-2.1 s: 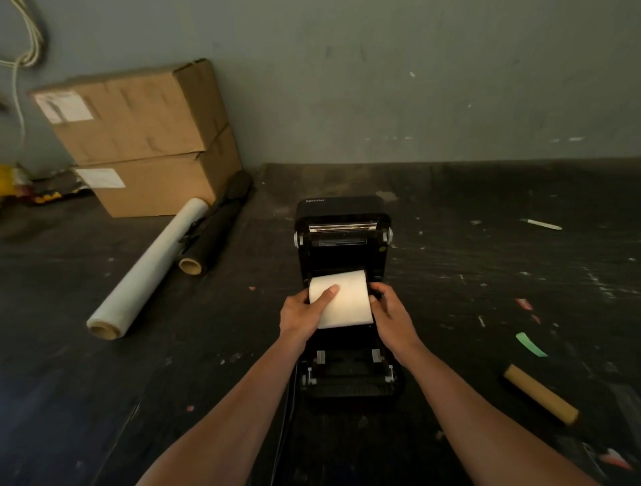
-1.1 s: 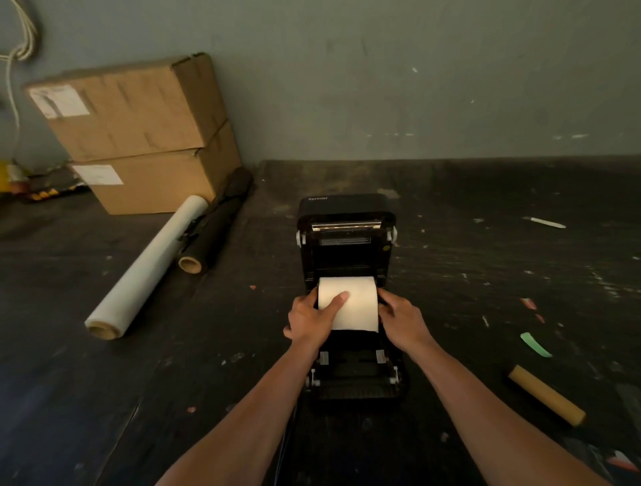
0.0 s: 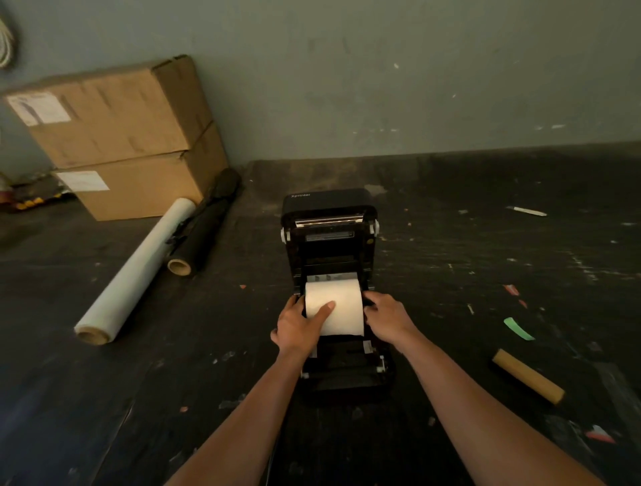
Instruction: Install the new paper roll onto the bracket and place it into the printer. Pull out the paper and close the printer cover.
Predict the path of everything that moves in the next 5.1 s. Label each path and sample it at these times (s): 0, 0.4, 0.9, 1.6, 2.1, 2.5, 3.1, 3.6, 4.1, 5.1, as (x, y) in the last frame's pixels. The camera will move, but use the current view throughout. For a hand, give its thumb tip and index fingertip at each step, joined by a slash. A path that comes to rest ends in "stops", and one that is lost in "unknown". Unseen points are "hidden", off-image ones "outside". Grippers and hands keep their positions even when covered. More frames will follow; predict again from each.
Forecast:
left hand: (331, 300)/(309, 294) (331, 300)/(309, 297) (317, 318)/(307, 319) (316, 327)/(311, 326) (314, 334)/(310, 332) (315, 337)/(302, 323) (318, 341)/(309, 335) (318, 335)/(312, 333) stops
right hand: (367, 305)/(362, 288) (359, 305)/(355, 308) (357, 317)/(362, 321) (361, 325)/(362, 317) (360, 329)/(362, 318) (361, 331)/(363, 320) (361, 328)/(361, 311) (362, 333)/(362, 307) (360, 330)/(363, 309) (358, 327)/(365, 312)

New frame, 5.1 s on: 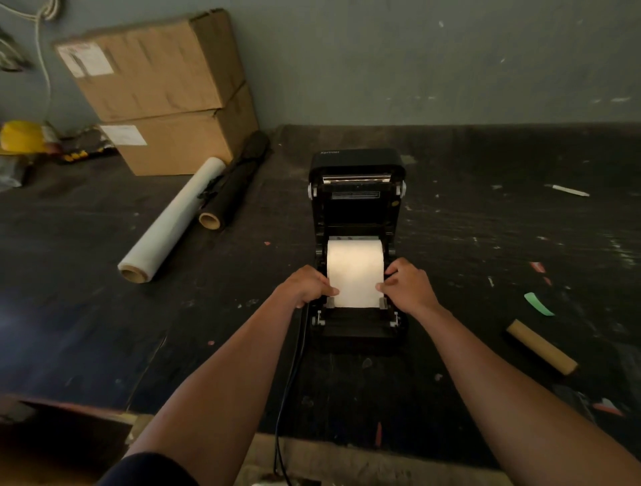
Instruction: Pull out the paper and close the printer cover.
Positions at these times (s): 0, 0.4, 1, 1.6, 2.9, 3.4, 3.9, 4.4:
left hand: (338, 291)/(334, 289) (338, 292)/(330, 292) (338, 294)/(328, 296) (337, 296)/(328, 297) (335, 296)/(323, 296) (335, 298)/(322, 297) (348, 288)/(336, 277) (367, 312)/(364, 302)
right hand: (376, 286)/(384, 273) (377, 290)/(382, 274) (369, 284)/(373, 278) (361, 304)/(359, 303) (379, 285)/(382, 294) (379, 288)/(382, 298) (377, 292)/(384, 296) (377, 292)/(387, 296)

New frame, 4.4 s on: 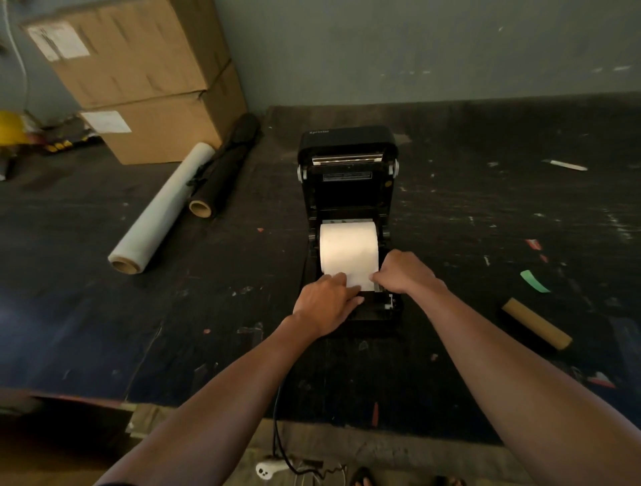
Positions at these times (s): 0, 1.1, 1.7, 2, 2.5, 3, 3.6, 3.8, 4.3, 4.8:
left hand: (361, 295)/(359, 285) (329, 275)/(327, 276) (332, 280)/(327, 282) (334, 279)/(324, 282) (332, 278)/(326, 279) (359, 296)/(358, 283) (364, 316)/(362, 291) (351, 303)/(354, 283) (351, 296)/(355, 277) (348, 294)/(354, 287)
right hand: (372, 275)/(382, 279) (373, 271)/(375, 267) (371, 275)/(374, 275) (372, 277)/(378, 272) (370, 274)/(376, 279) (370, 279)/(376, 272) (361, 295)/(359, 289) (362, 293)/(364, 296) (370, 291)/(371, 295) (370, 294)/(366, 294)

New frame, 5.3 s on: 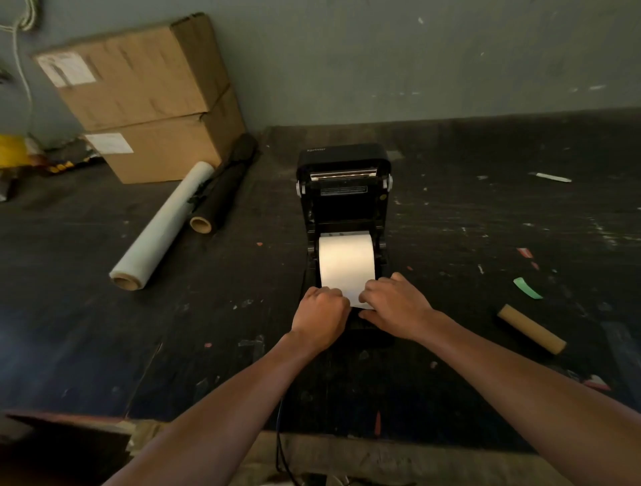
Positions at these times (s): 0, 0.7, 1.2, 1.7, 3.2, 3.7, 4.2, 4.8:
black printer cover: (344, 180) (344, 180) (344, 180) (344, 180) (344, 181) (347, 197) (351, 247) (350, 262)
left hand: (346, 305)/(341, 313) (340, 339)/(345, 339) (332, 354)/(335, 352) (334, 368)/(336, 367) (314, 154)/(310, 164) (316, 187)/(313, 185) (315, 250)/(295, 243) (311, 279)/(297, 274)
right hand: (356, 309)/(358, 298) (374, 336)/(370, 330) (378, 344)/(372, 342) (374, 363)/(374, 362) (367, 149)/(381, 155) (371, 182)/(381, 169) (376, 269)/(400, 231) (383, 286)/(403, 264)

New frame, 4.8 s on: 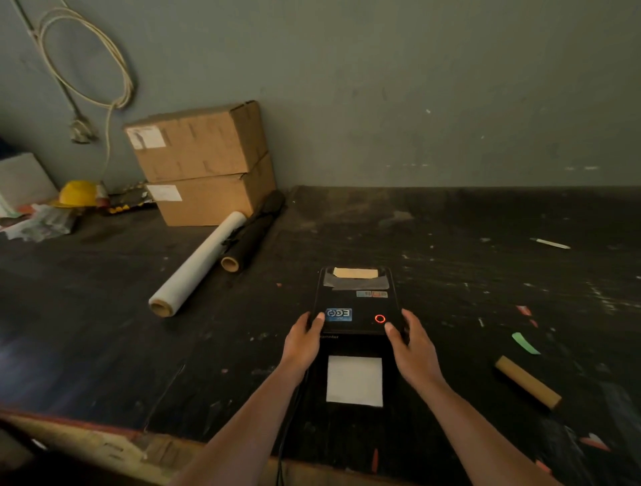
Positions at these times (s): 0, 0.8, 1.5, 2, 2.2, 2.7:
right hand: (384, 324)/(403, 307) (385, 329)/(403, 323) stops

